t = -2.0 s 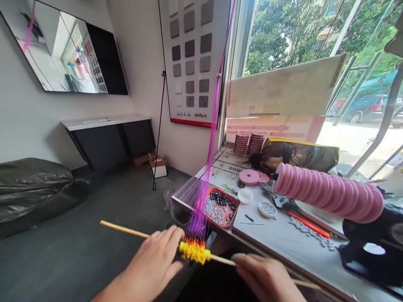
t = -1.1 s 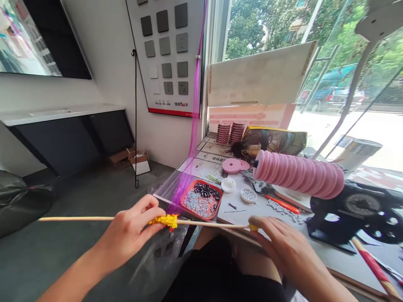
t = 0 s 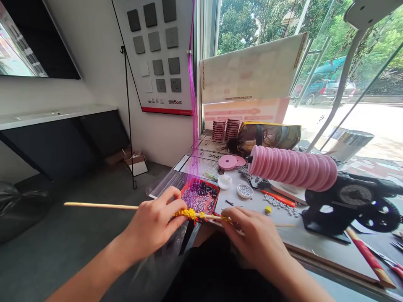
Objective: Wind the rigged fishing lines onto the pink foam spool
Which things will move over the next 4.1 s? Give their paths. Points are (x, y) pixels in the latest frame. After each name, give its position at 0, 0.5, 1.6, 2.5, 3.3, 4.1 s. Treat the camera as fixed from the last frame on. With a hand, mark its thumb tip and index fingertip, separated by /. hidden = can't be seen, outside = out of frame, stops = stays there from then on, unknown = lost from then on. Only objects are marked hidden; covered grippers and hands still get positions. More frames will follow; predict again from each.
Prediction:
wooden stick with rigged fishing lines: (179, 213) (179, 205) (176, 170) (182, 164) (179, 167) (185, 174)
left hand: (183, 213)/(185, 214) (189, 207)/(190, 203) (230, 176)/(225, 182) (223, 164)/(219, 173) (218, 170)/(211, 178) (210, 173)/(204, 182)
right hand: (224, 220)/(222, 222) (249, 217)/(240, 208) (252, 199)/(247, 197) (253, 175)/(248, 174) (262, 171)/(252, 170) (256, 170)/(251, 171)

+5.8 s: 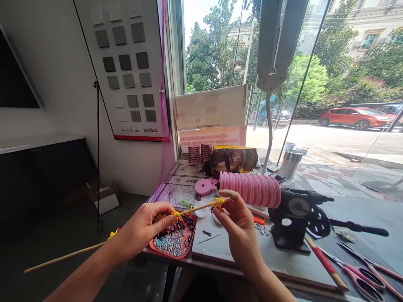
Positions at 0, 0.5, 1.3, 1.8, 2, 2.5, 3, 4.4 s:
wooden stick with rigged fishing lines: (142, 230) (136, 231) (138, 230) (131, 229) (134, 225) (136, 219) (136, 216) (135, 212)
left hand: (178, 216)/(175, 228) (178, 215)/(174, 226) (174, 218)/(169, 229) (169, 214)/(167, 224) (171, 210)/(169, 221) (175, 205)/(172, 216) (175, 202)/(172, 213) (177, 197)/(173, 207)
right hand: (215, 208)/(220, 197) (215, 208)/(212, 204) (221, 205)/(219, 204) (234, 183)/(235, 174) (230, 181)/(230, 174) (228, 184)/(229, 179) (231, 183)/(229, 178) (234, 186)/(232, 175)

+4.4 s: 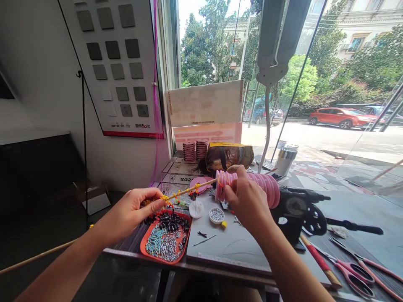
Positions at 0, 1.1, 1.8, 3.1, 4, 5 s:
left hand: (169, 202)/(165, 212) (176, 203)/(171, 214) (180, 204)/(175, 215) (175, 203)/(171, 213) (175, 203)/(170, 212) (177, 199)/(171, 208)
right hand: (231, 187)/(229, 176) (204, 194)/(194, 194) (196, 200)/(193, 198) (235, 188)/(231, 181) (226, 192)/(228, 186) (241, 190)/(248, 203)

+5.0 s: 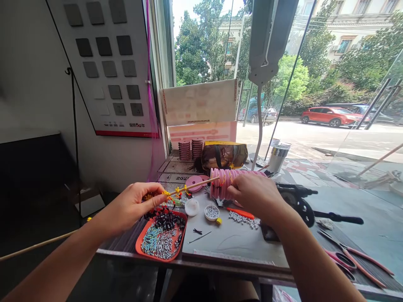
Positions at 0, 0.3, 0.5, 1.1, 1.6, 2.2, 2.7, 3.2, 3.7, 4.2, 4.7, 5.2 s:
wooden stick with rigged fishing lines: (118, 216) (118, 217) (117, 218) (122, 215) (127, 216) (125, 219) (129, 218) (132, 217) (130, 217) (133, 213) (137, 210) (151, 209)
left hand: (171, 198)/(165, 207) (174, 197)/(171, 207) (177, 199)/(172, 209) (176, 197)/(172, 207) (186, 199)/(180, 210) (183, 200)/(178, 211) (188, 201)/(182, 213) (190, 202)/(185, 213) (186, 200)/(180, 211) (183, 197)/(178, 208) (186, 197)/(180, 208) (201, 200)/(193, 211)
right hand: (234, 187)/(240, 200) (208, 204)/(212, 210) (197, 203)/(198, 211) (236, 190)/(246, 204) (196, 204)/(196, 212) (210, 202)/(210, 212) (210, 205)/(209, 213) (209, 202)/(208, 209) (230, 198)/(231, 213) (244, 185)/(251, 197) (246, 182)/(251, 197) (210, 206)/(209, 198)

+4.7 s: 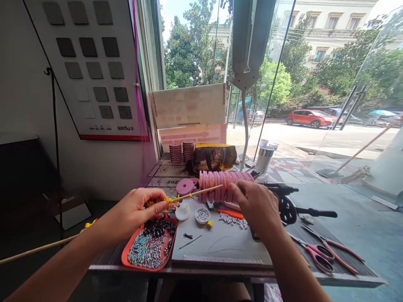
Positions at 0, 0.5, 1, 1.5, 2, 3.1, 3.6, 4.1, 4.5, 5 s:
wooden stick with rigged fishing lines: (118, 222) (133, 220) (126, 217) (126, 216) (123, 223) (132, 214) (130, 215) (132, 214) (132, 216) (122, 222)
left hand: (172, 204)/(167, 216) (186, 207)/(179, 219) (177, 202)/(171, 214) (180, 201)/(173, 213) (189, 204)/(181, 214) (187, 198)/(180, 208) (187, 198)/(180, 209) (189, 198)/(182, 209) (193, 200)/(186, 211) (183, 202)/(177, 213)
right hand: (232, 186)/(238, 200) (196, 212)/(195, 204) (243, 186)/(245, 196) (238, 191)/(245, 202) (192, 210)/(190, 210) (243, 189)/(254, 201) (242, 190)/(253, 203) (235, 201)/(251, 213) (193, 206)/(189, 201) (238, 198)/(235, 206)

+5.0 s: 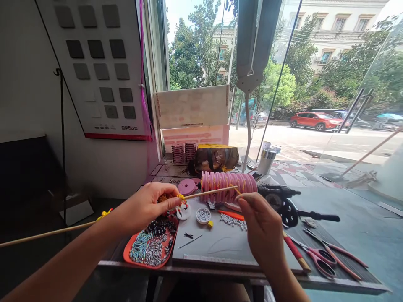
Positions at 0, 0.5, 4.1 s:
wooden stick with rigged fishing lines: (128, 216) (134, 211) (126, 260)
right hand: (240, 197)/(237, 205) (253, 186)/(257, 198) (192, 250)/(194, 261)

